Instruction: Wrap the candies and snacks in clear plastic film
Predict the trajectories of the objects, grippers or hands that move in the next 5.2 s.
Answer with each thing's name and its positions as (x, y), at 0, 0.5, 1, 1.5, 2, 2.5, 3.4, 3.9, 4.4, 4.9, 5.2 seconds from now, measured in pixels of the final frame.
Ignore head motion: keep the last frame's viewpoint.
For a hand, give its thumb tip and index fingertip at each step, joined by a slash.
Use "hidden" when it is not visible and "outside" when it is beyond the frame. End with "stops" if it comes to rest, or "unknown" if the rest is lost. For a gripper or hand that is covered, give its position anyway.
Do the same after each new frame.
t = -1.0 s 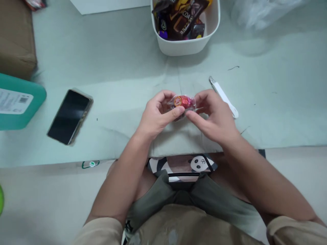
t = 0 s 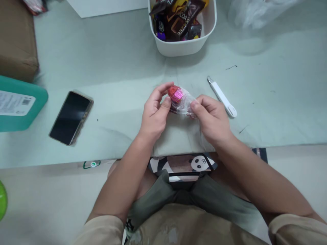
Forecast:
bunch of red, pink and brown candies: (176, 98) (176, 96) (170, 96) (179, 110) (179, 101) (161, 96) (174, 102) (183, 108) (177, 105) (176, 101) (179, 103)
clear plastic film: (184, 103) (190, 99) (191, 92) (201, 92) (182, 76) (156, 79) (172, 96) (182, 103) (173, 87) (168, 85) (173, 84)
left hand: (175, 94)/(174, 86) (179, 101)/(169, 85) (181, 98)/(160, 90) (182, 98)/(174, 96) (175, 89)/(173, 88) (149, 80)/(157, 85) (186, 97)/(179, 92) (177, 93)/(172, 96) (171, 87)/(169, 98) (173, 87)/(167, 103) (183, 94)/(170, 99)
right hand: (188, 101)/(193, 115) (202, 101)/(203, 115) (205, 96)/(207, 109) (223, 87)/(211, 95) (187, 110)/(195, 100) (177, 122)/(175, 126) (182, 104)/(187, 106) (189, 96)/(180, 104) (176, 110)/(186, 103) (181, 108)/(180, 108) (185, 105)/(185, 111)

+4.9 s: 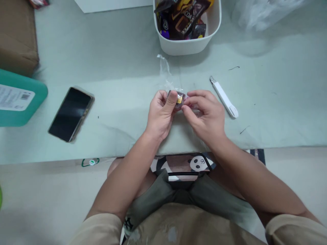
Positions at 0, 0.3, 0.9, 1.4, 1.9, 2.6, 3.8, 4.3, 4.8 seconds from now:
bunch of red, pink and brown candies: (179, 100) (181, 101) (182, 103) (179, 100) (176, 101) (171, 96) (169, 104) (178, 110) (177, 100)
clear plastic film: (171, 83) (177, 83) (191, 76) (195, 89) (189, 91) (183, 89) (185, 96) (186, 109) (191, 103)
left hand: (177, 85)/(169, 102) (187, 92)/(173, 98) (196, 106)/(178, 99) (173, 85)/(175, 89) (181, 91)/(174, 87) (184, 97)/(164, 74) (167, 101)/(174, 91) (173, 107)/(178, 94) (181, 114)/(178, 90)
right hand: (183, 107)/(183, 107) (188, 104)/(188, 110) (192, 96)/(196, 103) (207, 85)/(205, 97) (185, 100)/(191, 113) (186, 102)/(191, 109) (204, 86)/(203, 99) (184, 106)/(188, 93) (201, 86)/(200, 88)

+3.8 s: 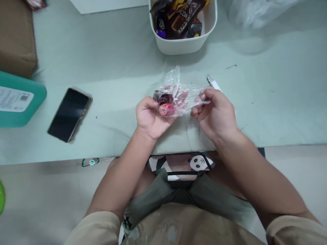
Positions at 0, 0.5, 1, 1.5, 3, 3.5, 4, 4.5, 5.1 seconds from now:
bunch of red, pink and brown candies: (165, 103) (175, 110) (173, 100) (175, 110) (151, 103) (178, 109) (182, 115) (181, 117) (184, 113)
clear plastic film: (181, 95) (182, 108) (188, 102) (186, 117) (180, 95) (198, 111) (189, 124) (188, 115) (184, 115)
left hand: (163, 100)/(170, 90) (169, 106)/(174, 94) (177, 113)/(174, 90) (181, 110)/(183, 102) (144, 83)/(152, 88) (184, 117)/(185, 97) (180, 116)/(192, 102) (178, 108)/(188, 98) (170, 101)/(178, 85)
right hand: (200, 86)/(200, 99) (180, 106)/(184, 92) (198, 85)/(196, 87) (192, 104)/(186, 99) (213, 80)/(208, 90) (219, 95)/(210, 100) (186, 116)/(187, 104) (189, 116)/(177, 116) (179, 119)/(172, 110)

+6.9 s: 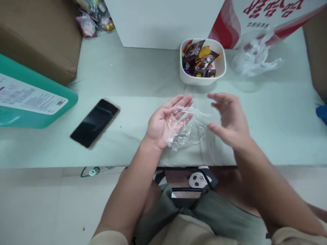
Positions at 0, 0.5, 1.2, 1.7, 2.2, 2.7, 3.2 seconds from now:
clear plastic film: (186, 127) (206, 123) (205, 123) (202, 125) (201, 132) stops
left hand: (174, 110)/(183, 97) (198, 122)/(195, 121) (188, 111)/(184, 117) (191, 113)/(186, 115) (199, 129)/(179, 126) (192, 120)/(188, 119) (214, 129)/(203, 128)
right hand: (202, 123)/(211, 95) (212, 120)/(211, 124) (217, 117)/(211, 122) (216, 121)/(212, 121) (244, 117)/(228, 112) (213, 141)/(198, 145) (199, 136)/(195, 141)

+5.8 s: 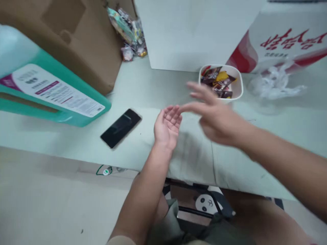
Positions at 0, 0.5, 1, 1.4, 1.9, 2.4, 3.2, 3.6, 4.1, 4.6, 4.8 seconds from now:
white utility knife: (247, 140) (247, 140) (247, 140) (247, 140) (246, 138) (236, 138) (223, 138) (222, 138) (225, 139) stops
film-wrapped pink and orange snack bundle: (127, 52) (127, 52) (128, 62) (194, 119) (210, 130) (206, 126) (209, 128) (207, 127) stops
left hand: (164, 108)/(172, 109) (126, 112)/(116, 106) (124, 113)/(118, 110) (187, 123)/(184, 114) (218, 131)/(213, 123) (205, 125)/(205, 117) (207, 127)/(211, 121) (205, 126)/(207, 120) (203, 126)/(207, 120) stops
right hand: (193, 118)/(178, 115) (131, 68)/(126, 65) (130, 66)/(128, 66) (193, 136)/(188, 133) (242, 144)/(244, 137) (234, 142)/(228, 138) (225, 143)/(216, 135) (227, 142)/(218, 135) (228, 143)/(219, 135) stops

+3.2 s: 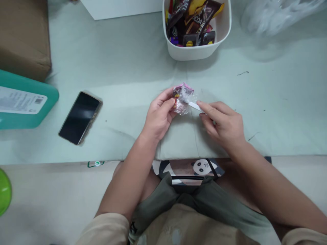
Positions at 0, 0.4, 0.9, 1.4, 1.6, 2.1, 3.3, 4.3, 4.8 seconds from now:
white utility knife: (200, 108) (200, 108) (204, 109) (205, 109) (206, 110) (240, 95) (247, 97) stops
film-wrapped pink and orange snack bundle: (183, 99) (181, 98) (179, 97) (178, 96) (178, 97) (167, 92) (186, 108) (203, 112) (202, 112)
left hand: (177, 97)/(181, 88) (174, 97)/(177, 87) (172, 98)/(176, 87) (172, 99)/(178, 88) (171, 100)/(176, 89) (166, 105)/(162, 80) (186, 100)/(169, 96) (201, 114)/(194, 107) (192, 113)/(196, 114)
right hand: (203, 114)/(193, 105) (206, 113)/(195, 105) (208, 113)/(196, 106) (209, 112)/(198, 105) (209, 113)/(198, 106) (234, 100)/(237, 87) (205, 128)/(208, 137) (195, 113)/(197, 110) (196, 112)/(196, 110)

